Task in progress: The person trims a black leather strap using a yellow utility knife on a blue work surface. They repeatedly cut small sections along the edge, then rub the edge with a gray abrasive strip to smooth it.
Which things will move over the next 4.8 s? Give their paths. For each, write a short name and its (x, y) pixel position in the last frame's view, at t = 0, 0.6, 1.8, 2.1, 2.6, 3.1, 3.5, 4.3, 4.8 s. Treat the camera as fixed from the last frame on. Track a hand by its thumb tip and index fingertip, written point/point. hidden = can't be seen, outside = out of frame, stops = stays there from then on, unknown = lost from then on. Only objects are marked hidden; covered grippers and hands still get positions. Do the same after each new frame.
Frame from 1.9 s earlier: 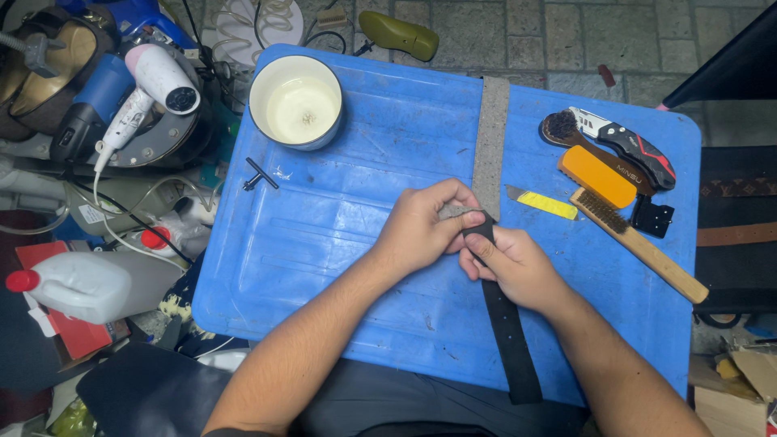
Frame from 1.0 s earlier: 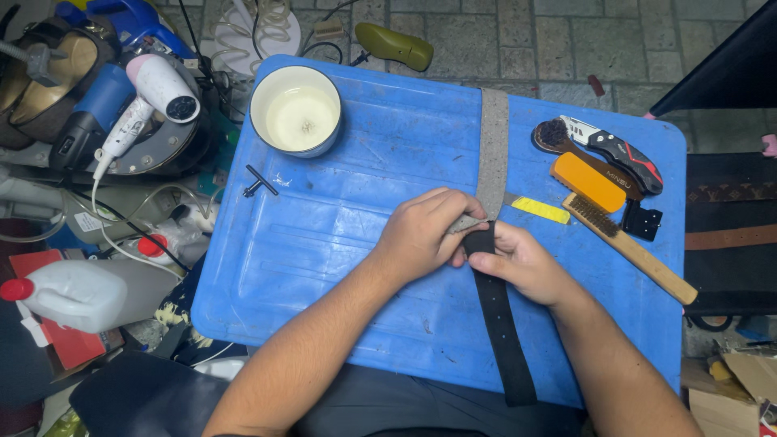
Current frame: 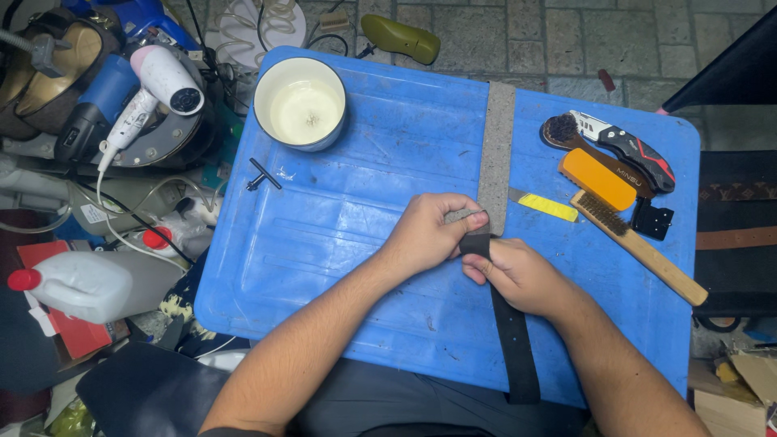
black leather strap with gray underside: (476, 244) (485, 225) (479, 236) (477, 241) (476, 232) (476, 226) (467, 224) (483, 218) (474, 224)
left hand: (484, 217)/(484, 224) (483, 220)/(492, 205) (482, 219)/(485, 218) (482, 218)/(484, 221) (475, 204)/(474, 203) (472, 199)/(469, 198) (469, 196)/(477, 194) (479, 219)/(489, 203) (477, 203)/(482, 204)
right hand: (468, 260)/(475, 271) (479, 235)/(466, 249) (475, 251)/(472, 262) (472, 257)/(471, 265) (473, 247)/(459, 247) (467, 254)/(468, 234) (462, 284)/(473, 225) (476, 227)/(465, 234) (473, 235)/(456, 242)

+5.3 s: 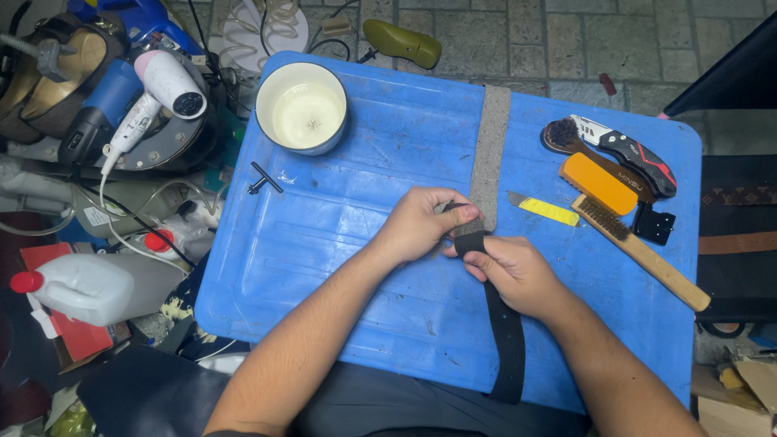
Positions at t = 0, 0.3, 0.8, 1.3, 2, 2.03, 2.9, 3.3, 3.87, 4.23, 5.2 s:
black leather strap with gray underside: (470, 242) (483, 226) (488, 228) (476, 230) (444, 281) (440, 281) (491, 231) (492, 228) (482, 236) (492, 226) (486, 229)
left hand: (476, 208)/(478, 215) (484, 229)/(485, 216) (483, 226)/(475, 217) (476, 213)/(470, 217) (460, 189)/(461, 196) (461, 190)/(461, 196) (472, 236)/(472, 219) (471, 222)/(473, 213) (464, 228)/(471, 229) (465, 215)/(471, 210) (468, 227)/(464, 216)
right hand: (469, 254)/(450, 252) (470, 253)/(462, 238) (474, 241)/(463, 242) (475, 247)/(459, 250) (444, 298)/(431, 300) (439, 302)/(426, 301) (484, 243)/(466, 234) (484, 234)/(469, 232) (476, 246)/(467, 246) (485, 233)/(473, 230) (478, 239)/(475, 233)

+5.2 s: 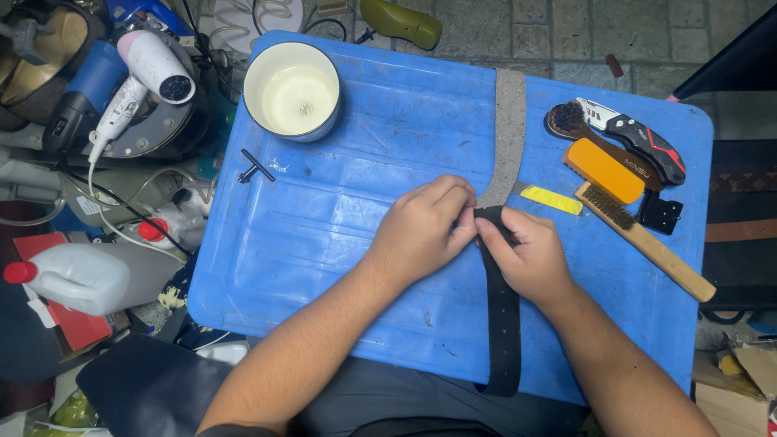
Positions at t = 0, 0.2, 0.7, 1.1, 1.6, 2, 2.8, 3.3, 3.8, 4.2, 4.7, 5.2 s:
black leather strap with gray underside: (489, 216) (488, 219) (478, 232) (474, 243) (493, 218) (487, 225) (491, 223) (475, 236) (490, 216) (482, 221) (485, 223) (491, 225)
left hand: (471, 214)/(466, 203) (471, 216)/(467, 206) (460, 237)/(453, 233) (456, 256)/(454, 249) (483, 228)/(485, 195) (475, 211)/(472, 193) (484, 219)/(481, 211) (479, 218)/(482, 223) (489, 215)/(490, 203) (482, 203)/(484, 208) (484, 204)/(485, 206) (486, 212)/(490, 206)
right hand: (481, 226)/(477, 219) (481, 229)/(479, 222) (478, 246)/(481, 249) (479, 257)/(482, 263) (483, 231)/(472, 228) (483, 238)/(477, 246) (481, 235)/(475, 246) (475, 245)/(459, 241) (485, 226)/(469, 232) (477, 230)/(460, 228) (479, 234)/(463, 236) (479, 228)/(480, 253)

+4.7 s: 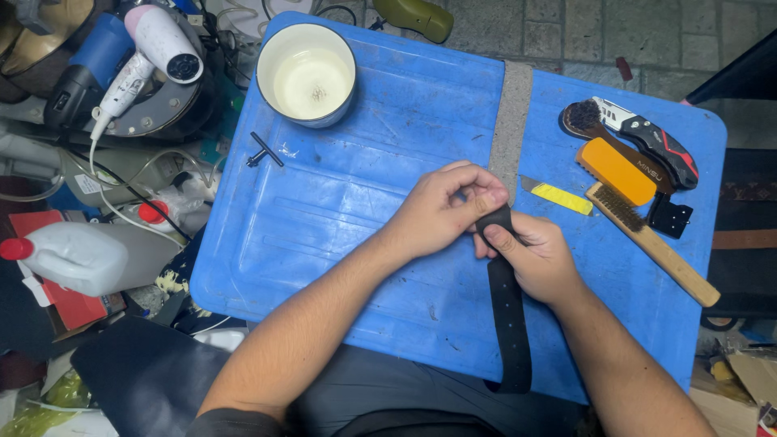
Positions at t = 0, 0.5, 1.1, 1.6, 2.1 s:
black leather strap with gray underside: (495, 220) (502, 222) (490, 229) (505, 233) (501, 223)
left hand: (496, 200)/(496, 203) (498, 208)/(502, 203) (500, 204)/(501, 210) (503, 218)/(518, 207) (505, 203)/(511, 210)
right hand: (488, 230)/(472, 232) (489, 225)/(488, 250) (480, 241)/(467, 247) (499, 224)/(487, 253) (487, 234)/(492, 258)

